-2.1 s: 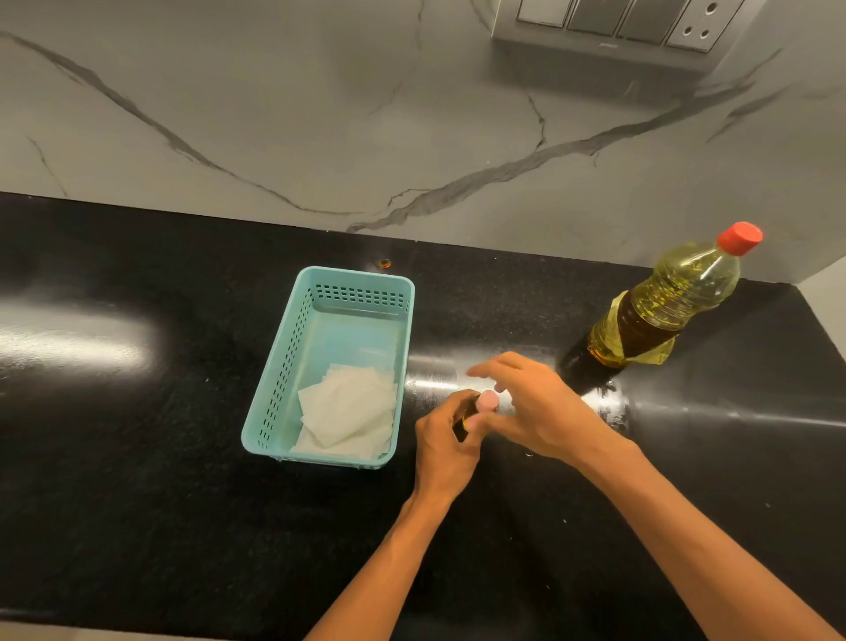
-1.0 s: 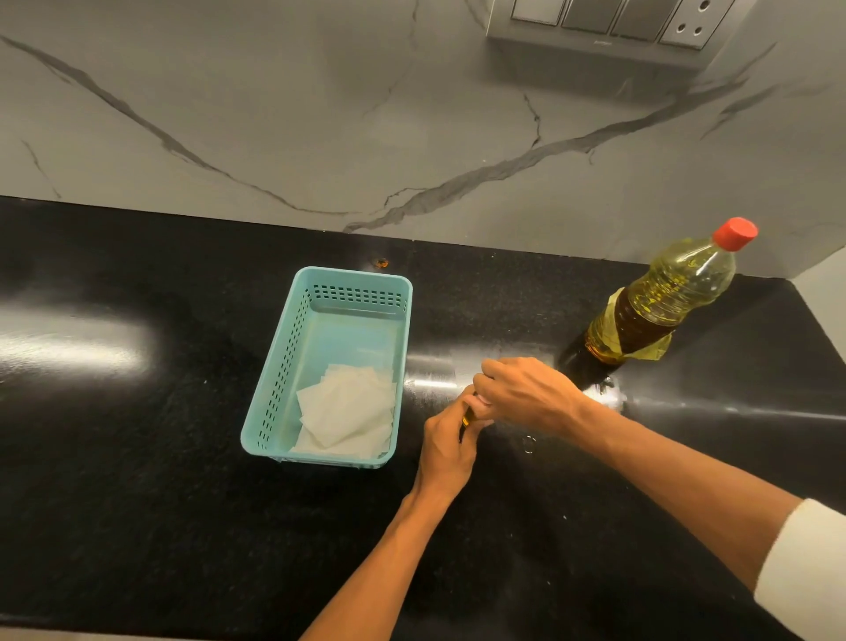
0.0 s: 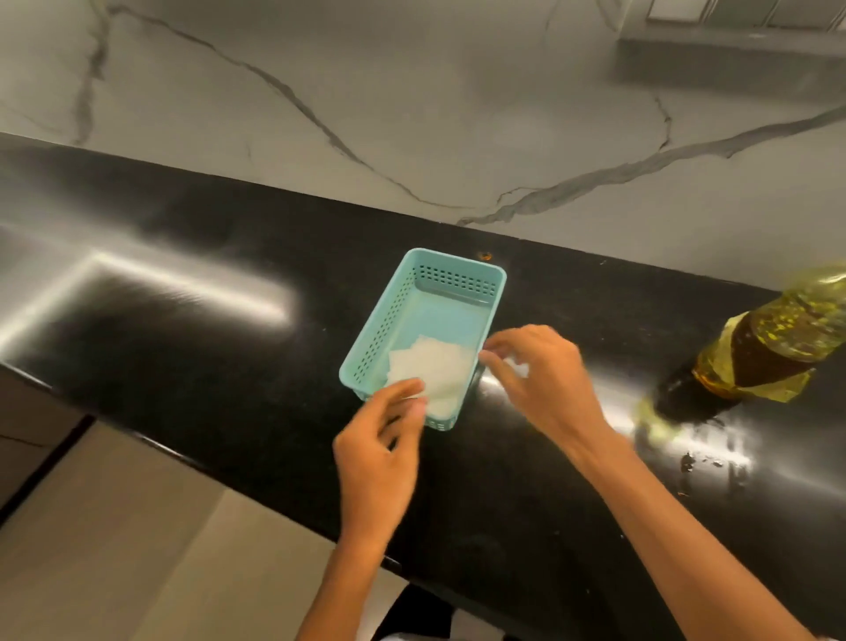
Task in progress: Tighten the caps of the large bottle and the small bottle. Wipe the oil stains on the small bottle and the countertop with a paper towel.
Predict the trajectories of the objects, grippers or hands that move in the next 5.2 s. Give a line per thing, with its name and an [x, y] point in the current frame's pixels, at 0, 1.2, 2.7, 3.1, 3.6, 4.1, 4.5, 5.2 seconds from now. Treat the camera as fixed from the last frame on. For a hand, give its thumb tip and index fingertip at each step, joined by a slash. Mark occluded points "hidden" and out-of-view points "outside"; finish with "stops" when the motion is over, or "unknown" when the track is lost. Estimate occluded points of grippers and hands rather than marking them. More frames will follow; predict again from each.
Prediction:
small oil bottle with pink cap: hidden [504, 357] [574, 411] [572, 410] [570, 409] [574, 411] stops
white paper towel: [431, 370] [457, 367] hidden [567, 410] [572, 409] [559, 421] [550, 430] [556, 439]
left hand: [412, 407]/[411, 384] [445, 357]/[445, 342] [574, 391]/[584, 378] [568, 397]/[585, 381] [572, 394]/[576, 380] [570, 394]/[586, 385] [575, 399]/[592, 389] [576, 408]/[588, 373]
right hand: [475, 358]/[477, 354] [451, 359]/[459, 344] [572, 384]/[570, 375] [584, 419]/[588, 406] [580, 410]/[590, 401] [575, 389]/[570, 378] [569, 429]/[566, 420] [572, 394]/[568, 380]

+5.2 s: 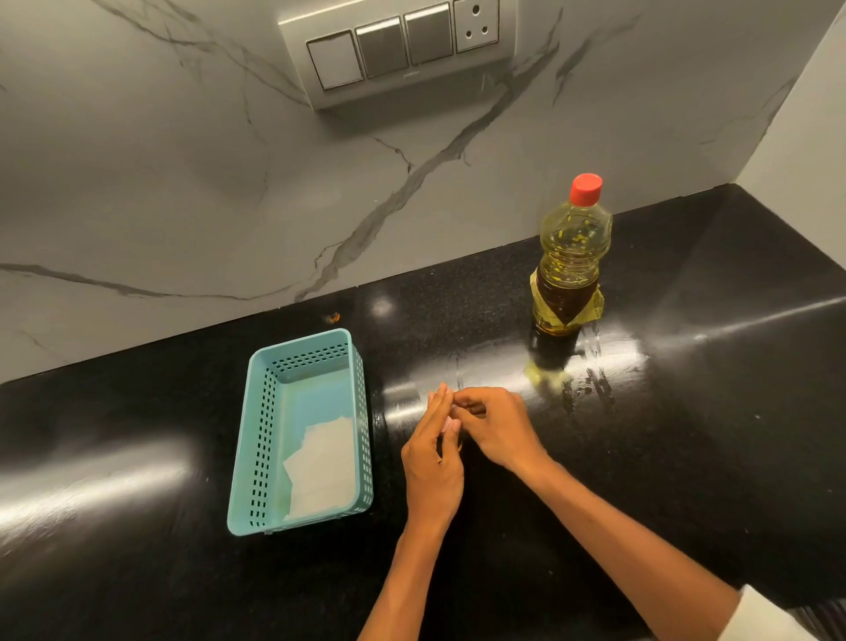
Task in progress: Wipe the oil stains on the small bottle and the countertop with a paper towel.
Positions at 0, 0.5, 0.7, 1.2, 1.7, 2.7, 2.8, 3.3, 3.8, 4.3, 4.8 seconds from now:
small oil bottle with pink cap: [451, 427] [442, 437] [448, 434] [446, 437] [446, 439] [446, 438] [437, 438] [445, 441] [445, 444] [446, 444] [433, 444]
white paper towel: [466, 449] [474, 453] [462, 431] [454, 435] [455, 439] [457, 437] hidden hidden hidden hidden hidden
left hand: [454, 421]/[446, 386] [454, 419]/[436, 387] [447, 418]/[449, 395] [443, 417]/[454, 398] [444, 418]/[456, 399] [446, 416]/[449, 392] [452, 419]/[445, 395] [444, 424]/[456, 403] [441, 425]/[453, 400] [442, 428]/[459, 406] [452, 422]/[451, 398]
right hand: [447, 409]/[439, 399] [479, 446]/[472, 442] [469, 422]/[463, 415] [460, 428]/[452, 413] [459, 431]/[451, 416] [461, 432]/[454, 419] [459, 430]/[455, 418] [461, 433]/[447, 422] [455, 427]/[442, 420] [456, 430]/[443, 428] [455, 443]/[444, 424]

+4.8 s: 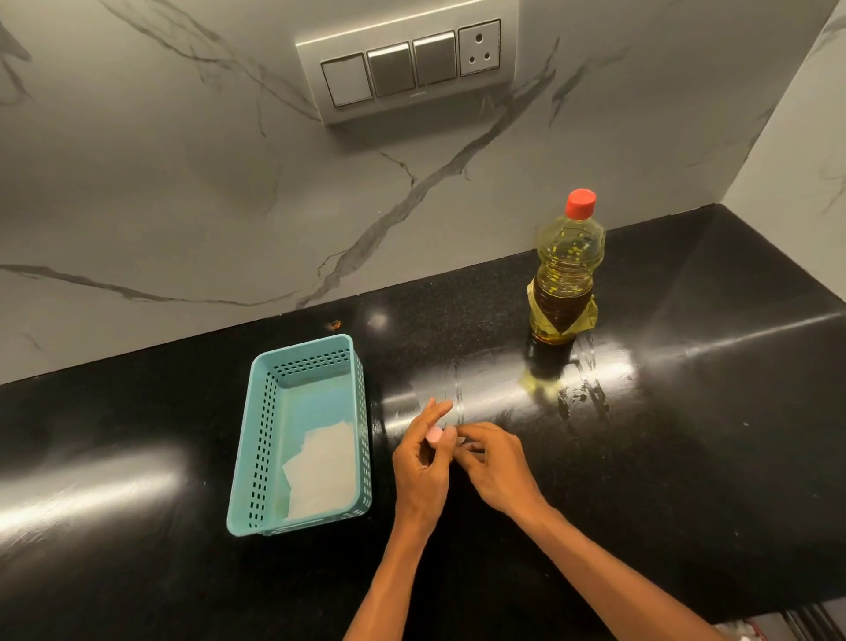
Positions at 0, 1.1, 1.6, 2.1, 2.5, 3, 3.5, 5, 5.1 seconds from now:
small oil bottle with pink cap: [434, 444] [448, 444] [448, 445] [446, 447] [448, 453] [447, 453] [447, 458] [440, 452] [439, 450]
left hand: [452, 424]/[451, 401] [444, 429]/[459, 410] [443, 428]/[457, 410] [455, 431]/[452, 417] [443, 434]/[453, 410] [443, 437]/[450, 407] [443, 437]/[453, 406] [437, 435]/[450, 407] [436, 436]/[449, 408]
right hand: [453, 446]/[443, 427] [455, 436]/[441, 428] [456, 436]/[444, 423] [460, 437]/[453, 431] [453, 441]/[442, 435] [447, 428]/[433, 434] stops

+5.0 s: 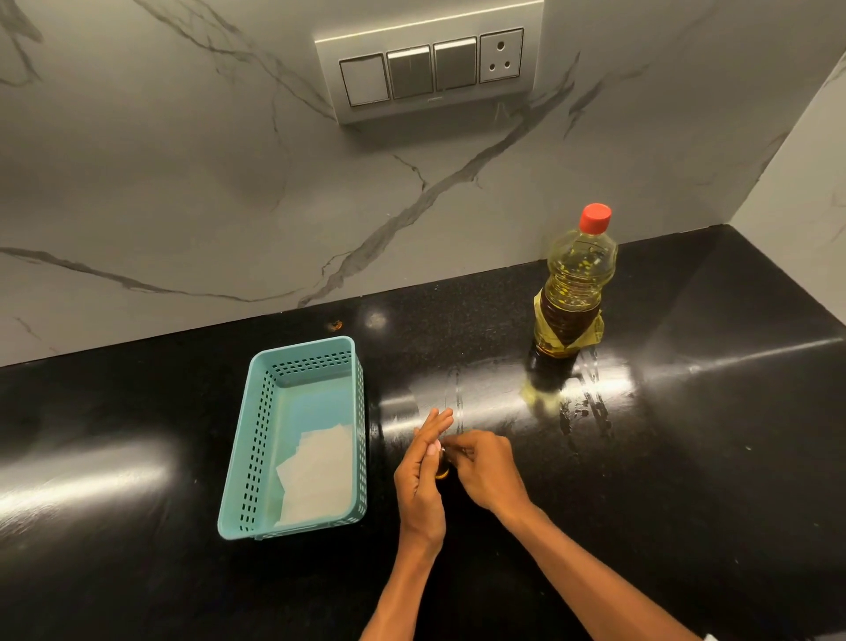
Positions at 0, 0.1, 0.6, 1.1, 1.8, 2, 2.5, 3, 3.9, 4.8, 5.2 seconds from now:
small oil bottle with pink cap: [440, 463] [439, 461] [425, 451] [415, 436] [407, 434] [418, 432] [428, 340] stops
white paper towel: hidden hidden [444, 457] [439, 460] [440, 451] [454, 420] [529, 490] [525, 478] [489, 491] [524, 448] [534, 408]
left hand: [437, 445]/[452, 417] [436, 446]/[451, 418] [419, 430]/[425, 430] [390, 409]/[392, 412] [385, 407]/[384, 407] [409, 407]/[409, 407] [437, 332]/[433, 318] [450, 331]/[437, 307] [431, 514]/[419, 484] stops
right hand: [446, 445]/[435, 440] [448, 443]/[434, 441] [451, 452]/[445, 439] [442, 458]/[440, 442] [441, 447]/[440, 431] [456, 426]/[454, 413] [532, 501]/[530, 484] [527, 483]/[520, 472] [493, 512]/[496, 502] [534, 461]/[535, 461] [539, 433]/[538, 432]

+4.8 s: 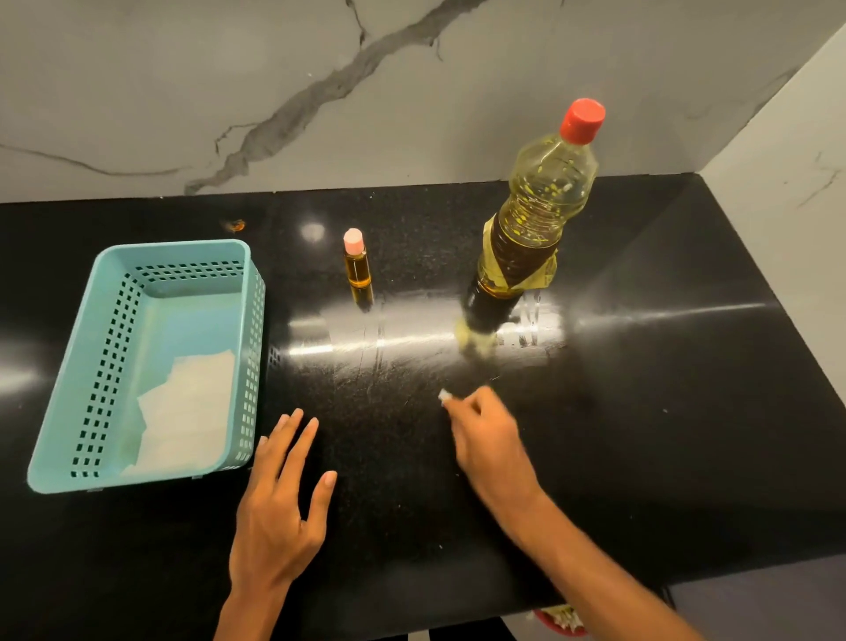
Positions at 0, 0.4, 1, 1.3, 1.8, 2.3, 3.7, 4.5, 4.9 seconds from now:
white paper towel: [446, 397] [463, 353] [435, 387] [500, 315] [530, 315] [542, 319] [483, 323] [413, 360] [325, 375]
left hand: [330, 465]/[311, 420] [327, 465]/[317, 424] [329, 463]/[320, 424] [331, 464]/[320, 425] [331, 464]/[317, 423] [335, 465]/[319, 425] [321, 453]/[302, 399] stops
right hand: [453, 413]/[455, 410] [465, 381]/[464, 379] [466, 385]/[461, 379] [504, 330]/[501, 339] [522, 336]/[515, 342] [554, 334]/[544, 335] [485, 331]/[482, 332] [428, 374]/[417, 364] [338, 390]/[335, 379]

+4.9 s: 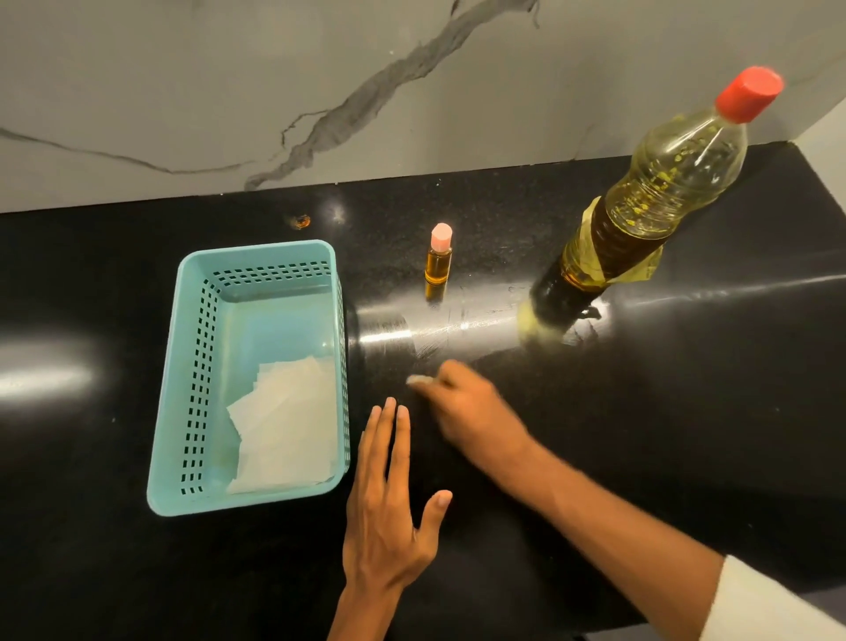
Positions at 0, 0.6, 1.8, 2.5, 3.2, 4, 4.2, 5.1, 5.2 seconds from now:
white paper towel: [416, 381] [466, 293] [528, 321] [632, 308] [572, 339] [420, 466] [557, 375] [664, 399] [511, 497]
left hand: [444, 474]/[399, 411] [444, 468]/[387, 405] [456, 477]/[389, 406] [449, 479]/[388, 408] [426, 462]/[404, 411] [410, 463]/[392, 410] stops
right hand: [433, 396]/[426, 385] [471, 302]/[469, 310] [535, 337]/[529, 324] [620, 327]/[610, 329] [588, 352]/[575, 358] [425, 477]/[428, 474] [578, 387]/[565, 384] [641, 420]/[630, 419] [528, 498]/[516, 495]

